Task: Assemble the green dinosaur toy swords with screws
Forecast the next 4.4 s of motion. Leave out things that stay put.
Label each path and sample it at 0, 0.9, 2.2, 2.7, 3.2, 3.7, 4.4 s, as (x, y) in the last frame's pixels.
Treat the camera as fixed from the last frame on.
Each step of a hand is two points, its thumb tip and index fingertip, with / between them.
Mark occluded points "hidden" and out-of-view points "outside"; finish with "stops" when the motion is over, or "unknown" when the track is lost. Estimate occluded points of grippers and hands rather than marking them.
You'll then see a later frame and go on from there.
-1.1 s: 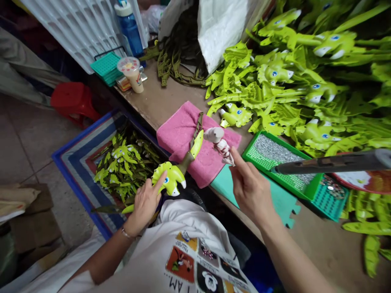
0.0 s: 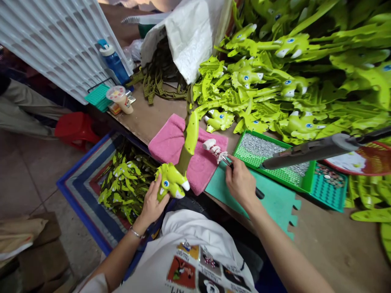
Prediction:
green dinosaur toy sword: (179, 169) (193, 169) (185, 182) (171, 154) (212, 142) (230, 157) (227, 167)
hammer with cloth-wrapped head: (227, 160) (226, 160) (210, 162) (219, 153) (207, 144) stops
left hand: (167, 191)/(160, 173) (168, 187)/(170, 175) (171, 203)/(171, 183) (177, 187)/(176, 179) (229, 173)/(224, 170) (248, 184)/(241, 186) (248, 190)/(244, 191)
right hand: (228, 166)/(227, 156) (239, 177)/(230, 167) (212, 173)/(202, 154) (220, 157)/(213, 156) (338, 171)/(317, 161) (337, 149)/(328, 150) (270, 194)/(257, 182)

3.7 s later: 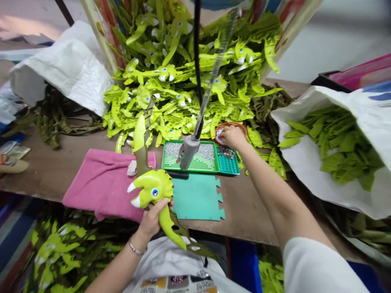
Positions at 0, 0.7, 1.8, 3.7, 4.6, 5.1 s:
green dinosaur toy sword: (148, 179) (155, 187) (151, 188) hidden hidden hidden
heap of green dinosaur shells: (168, 106) (168, 106) (168, 106) (168, 106) (169, 98) (186, 97)
left hand: (168, 198)/(170, 199) (176, 200)/(176, 201) (158, 209)/(163, 205) (131, 134)/(119, 116) (134, 117)/(128, 103) (182, 109)/(190, 100)
right hand: (221, 137)/(219, 138) (173, 204)/(159, 201) (143, 229)/(144, 223) (209, 204)/(208, 203) (211, 201)/(208, 202) (236, 156)/(231, 149)

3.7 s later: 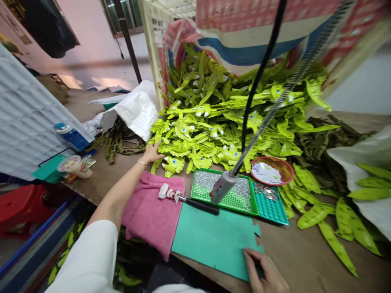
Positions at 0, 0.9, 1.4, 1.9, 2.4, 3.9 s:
heap of green dinosaur shells: (202, 137) (205, 130) (221, 129) (227, 129) hidden (210, 136)
left hand: (167, 157)/(160, 141) (174, 144)/(171, 132) (217, 140)/(225, 133) (224, 141)/(228, 131) unknown
right hand: (248, 256)/(246, 253) (251, 252)/(246, 252) (284, 200)/(275, 189) (272, 181)/(273, 182) (269, 178)/(272, 178) (185, 158)/(191, 148)

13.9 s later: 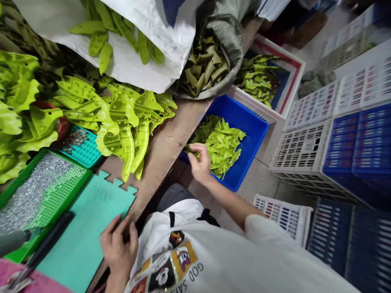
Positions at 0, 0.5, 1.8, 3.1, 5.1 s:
green dinosaur shell half: hidden hidden hidden (217, 144) (79, 244)
left hand: (132, 222)/(128, 219) (133, 219)/(127, 214) (134, 215)/(134, 211) (135, 218)/(134, 210) outside
right hand: (189, 154)/(187, 146) (206, 162)/(203, 159) (197, 157)/(192, 150) (216, 134)/(218, 118) outside

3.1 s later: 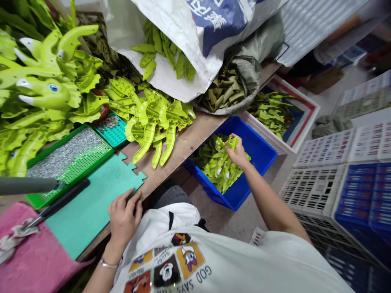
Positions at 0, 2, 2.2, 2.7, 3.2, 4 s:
green dinosaur shell half: (225, 156) (97, 200) (120, 201) (89, 218) (103, 205) (103, 199)
olive plastic spine strip: hidden hidden hidden outside outside (49, 267)
left hand: (138, 200)/(140, 193) outside outside outside (45, 291)/(53, 273) (104, 219)/(97, 205)
right hand: (226, 147)/(230, 133) (62, 276)/(63, 250) (66, 266)/(67, 243) (102, 202)/(83, 215) (114, 229)/(108, 233) (124, 202)/(101, 201)

